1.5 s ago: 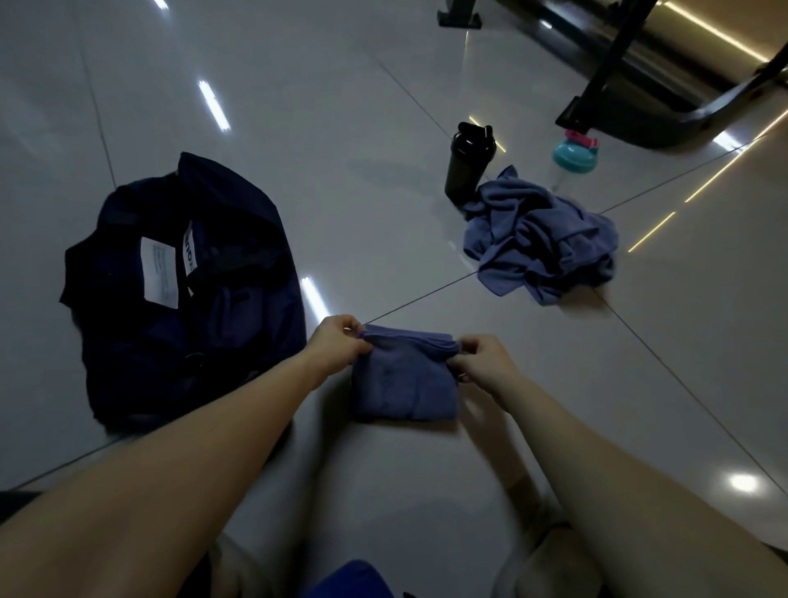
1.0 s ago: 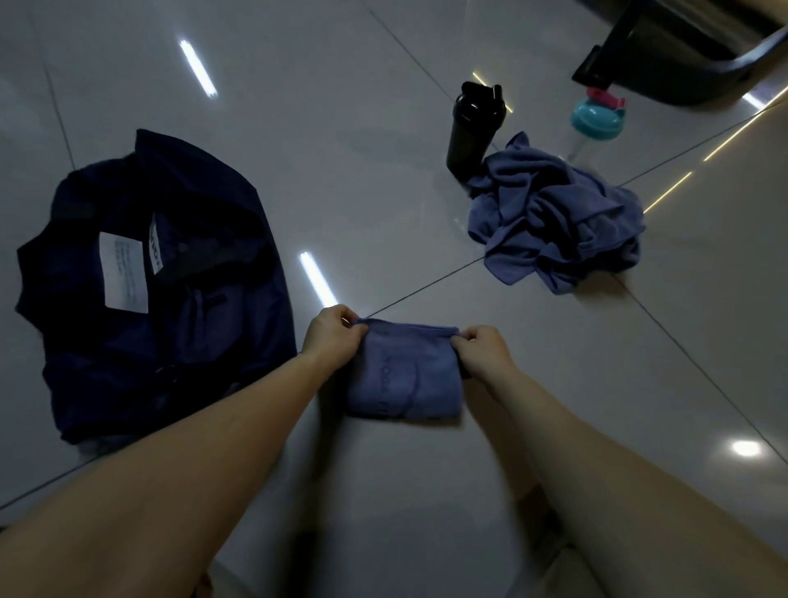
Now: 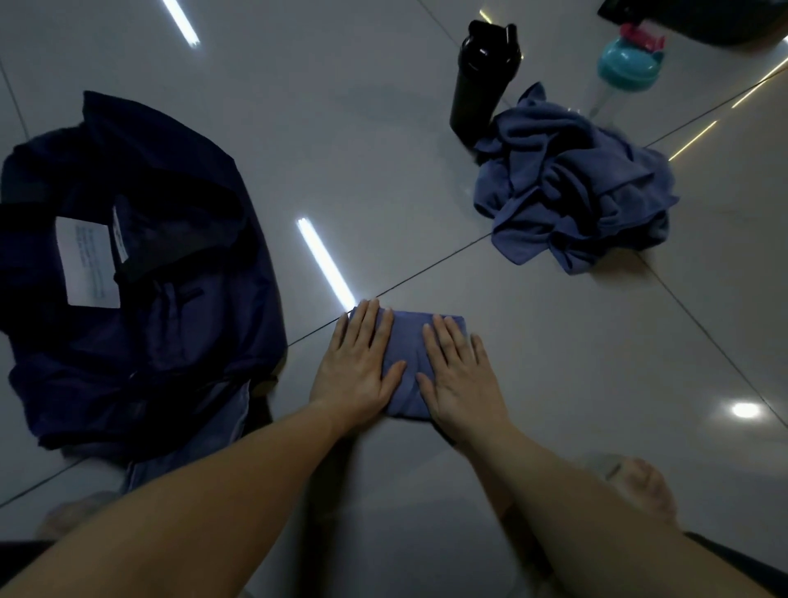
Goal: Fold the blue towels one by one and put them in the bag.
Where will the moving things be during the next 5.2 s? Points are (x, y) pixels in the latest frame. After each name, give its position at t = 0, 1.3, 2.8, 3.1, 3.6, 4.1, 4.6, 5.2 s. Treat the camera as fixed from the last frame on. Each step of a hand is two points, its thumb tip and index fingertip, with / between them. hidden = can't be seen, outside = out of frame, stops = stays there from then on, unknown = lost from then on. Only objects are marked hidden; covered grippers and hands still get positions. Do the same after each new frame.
blue towel: (410, 363) (402, 365) (407, 368) (409, 365) (418, 328) (396, 278) (338, 246) (144, 282)
left hand: (401, 358)/(384, 309) (350, 384)/(357, 367) (390, 383)/(404, 355) (412, 399)/(396, 338) (402, 360)/(390, 342) (412, 325)/(413, 299) (362, 341)/(386, 310) outside/(23, 178)
right hand: (420, 372)/(430, 327) (456, 391)/(440, 373) (433, 351)/(461, 350) (432, 349)/(459, 355) (455, 300)/(467, 309) (411, 216)/(397, 240) (318, 152)/(325, 180) (57, 227)/(111, 202)

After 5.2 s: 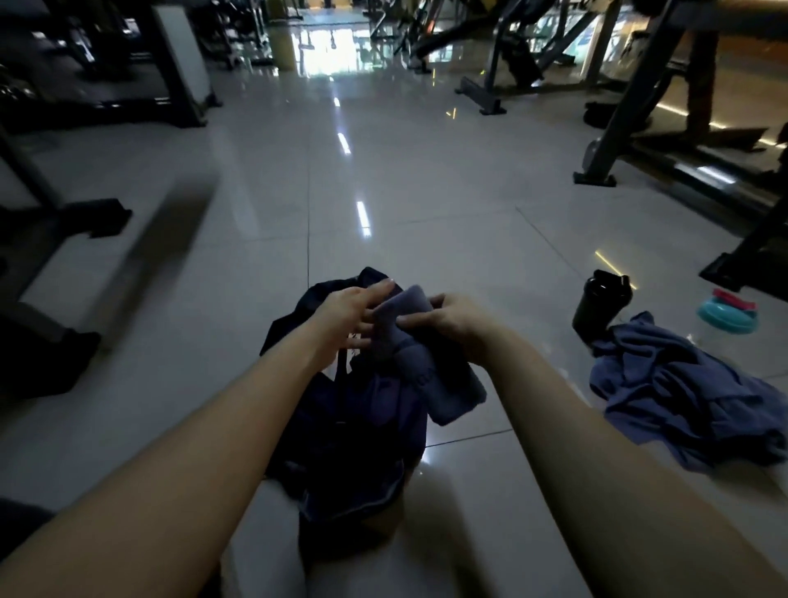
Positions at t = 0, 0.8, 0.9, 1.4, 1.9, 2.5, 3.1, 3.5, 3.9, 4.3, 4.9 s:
blue towel: (425, 355) (403, 374) (404, 373) (399, 400) (348, 340) (324, 371) (290, 394) (298, 400) (312, 395) stops
left hand: (395, 284)/(390, 302) (375, 353)/(367, 335) (384, 352)/(380, 331) (367, 358)/(364, 376) (313, 384)/(303, 386) (262, 391)/(259, 403) (246, 397)/(245, 403) (266, 397)/(260, 401) (280, 403)/(275, 397) (299, 392)/(295, 400) (335, 396)/(293, 392)
right hand: (397, 324)/(408, 319) (390, 362)/(391, 356) (389, 364)/(393, 355) (399, 390)/(395, 380) (359, 341)/(356, 326) (341, 361)/(338, 358) (301, 392)/(306, 386) (296, 396)/(296, 395) (344, 373)/(355, 374) (335, 385)/(359, 380) (371, 381)/(383, 378)

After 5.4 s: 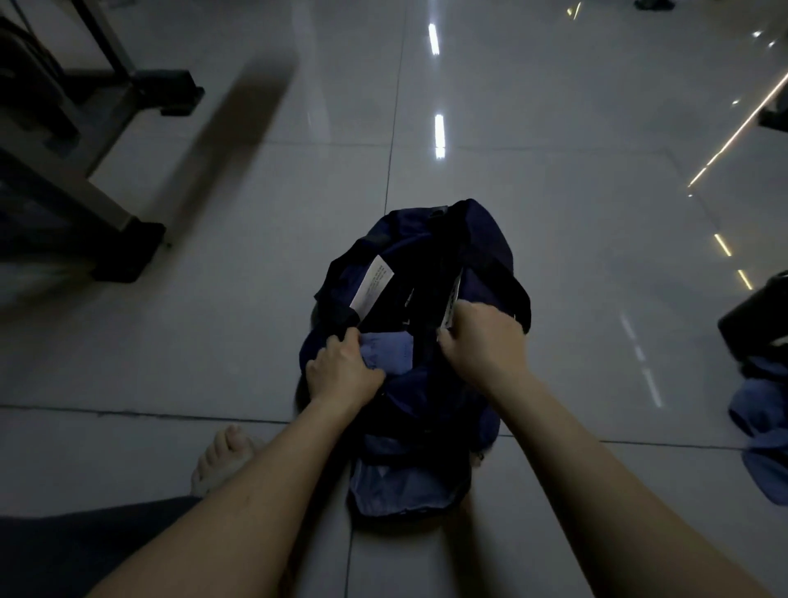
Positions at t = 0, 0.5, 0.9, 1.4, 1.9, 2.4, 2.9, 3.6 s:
blue towel: outside outside outside outside outside (784, 442) outside outside
crumpled blue towels: (763, 438) (763, 438) (763, 438) (763, 438) (763, 438) outside outside (765, 484)
navy duffel bag: (412, 351) (404, 347) (404, 351) (421, 369) (505, 381) stops
left hand: (375, 367)/(357, 345) (355, 335)/(346, 321) (348, 363)/(351, 332) (383, 337)/(381, 318) (661, 382)/(658, 360) outside outside outside
right hand: (445, 326)/(463, 332) (388, 364)/(388, 355) (440, 356)/(434, 360) (476, 379)/(463, 355) outside outside outside unknown

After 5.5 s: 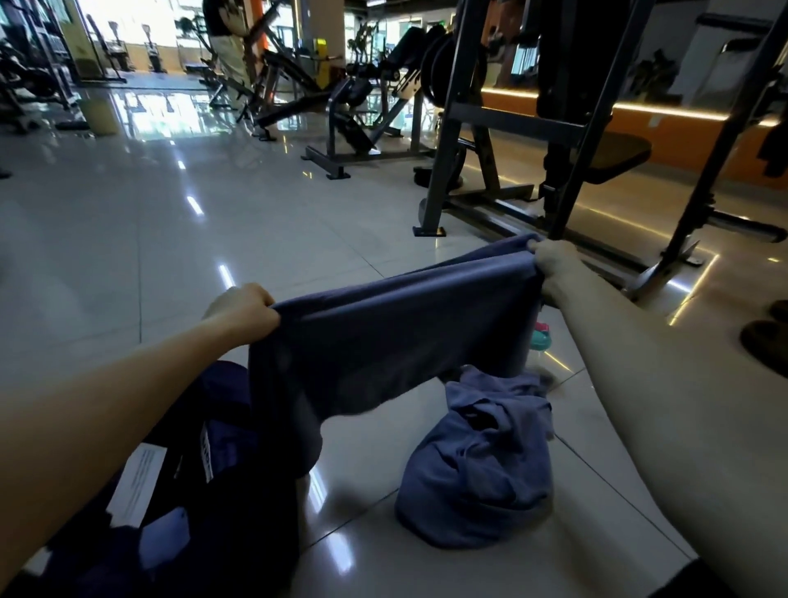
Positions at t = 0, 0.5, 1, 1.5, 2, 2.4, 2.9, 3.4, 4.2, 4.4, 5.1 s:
blue towel: (396, 335) (395, 345) (390, 389) (359, 371) (362, 362) (341, 367) (368, 376) (336, 367) (368, 376) (358, 375) (357, 382)
left hand: (264, 321)/(271, 327) (221, 332)/(229, 335) (285, 312)/(288, 324) (362, 288)/(371, 286) (340, 266)/(336, 264) (360, 282)/(359, 280) (348, 279)/(356, 278) (348, 274)/(350, 273) (357, 279)/(368, 280) (367, 282)/(369, 279) (356, 289)/(364, 284)
right hand: (527, 239)/(529, 248) (592, 251)/(595, 254) (517, 274)/(508, 284) (377, 292)/(369, 292) (384, 282)/(386, 287) (369, 267)/(368, 274) (379, 271)/(369, 274) (373, 279)/(370, 279) (360, 274)/(378, 279) (360, 270)/(377, 277) (368, 281)/(375, 284)

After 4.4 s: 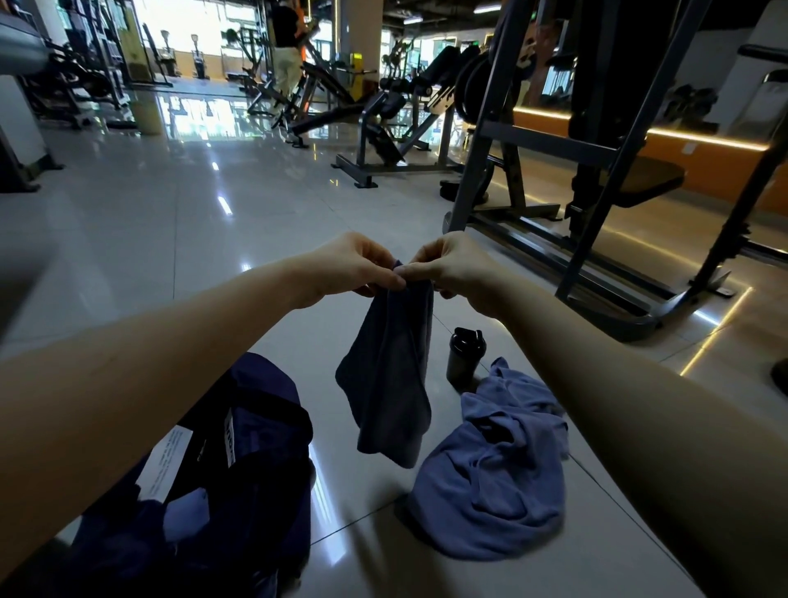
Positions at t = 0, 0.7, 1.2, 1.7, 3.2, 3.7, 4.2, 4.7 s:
blue towel: (389, 370) (387, 376) (414, 343) (450, 327) (405, 362) (412, 347) (404, 374) (396, 358)
left hand: (400, 284)/(402, 281) (389, 290)/(397, 286) (379, 327)/(364, 314) (412, 353)/(418, 362) (328, 297)/(338, 296) (335, 266)/(334, 280) (316, 282)/(318, 290) (309, 300)/(315, 304)
right hand: (395, 272)/(410, 281) (401, 283)/(407, 287) (466, 232)/(472, 232) (470, 223)/(472, 222) (519, 295)/(511, 288) (530, 294)/(525, 284) (498, 327)/(493, 318) (502, 336)/(496, 335)

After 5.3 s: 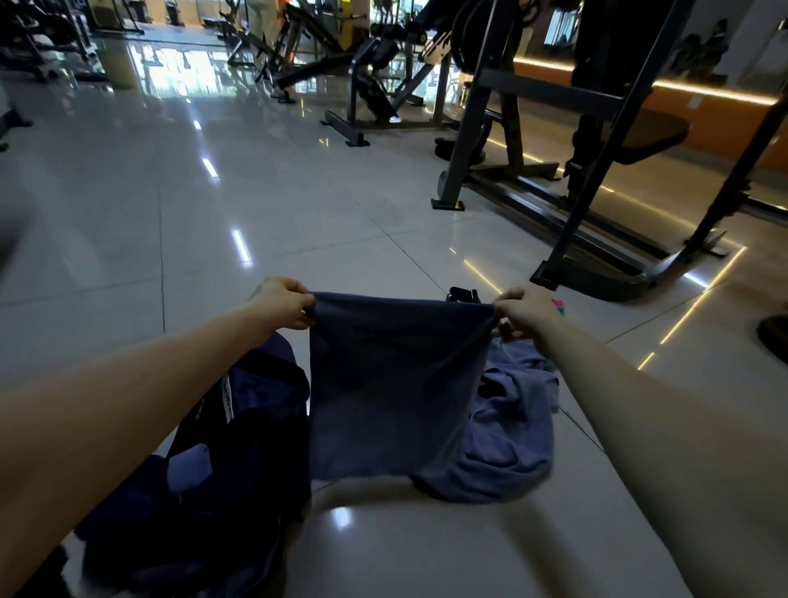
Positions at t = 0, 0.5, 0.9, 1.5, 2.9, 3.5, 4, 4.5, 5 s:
blue towel: (394, 385) (400, 399) (385, 572) (396, 542) (396, 537) (402, 526) (400, 526) (395, 519) (394, 518)
left hand: (307, 302)/(310, 305) (298, 379)/(298, 387) (263, 556)/(268, 565) (299, 500)/(307, 508) (322, 507)/(319, 500) (326, 491)/(320, 487) (317, 488)/(315, 485) (318, 472)/(330, 469) (318, 461)/(318, 464)
right hand: (499, 317)/(494, 314) (513, 406)/(509, 407) (516, 568)/(510, 570) (484, 502)/(480, 503) (465, 487)/(470, 485) (469, 469)/(474, 484) (481, 481)/(472, 479) (467, 475)/(463, 458) (456, 468)/(460, 471)

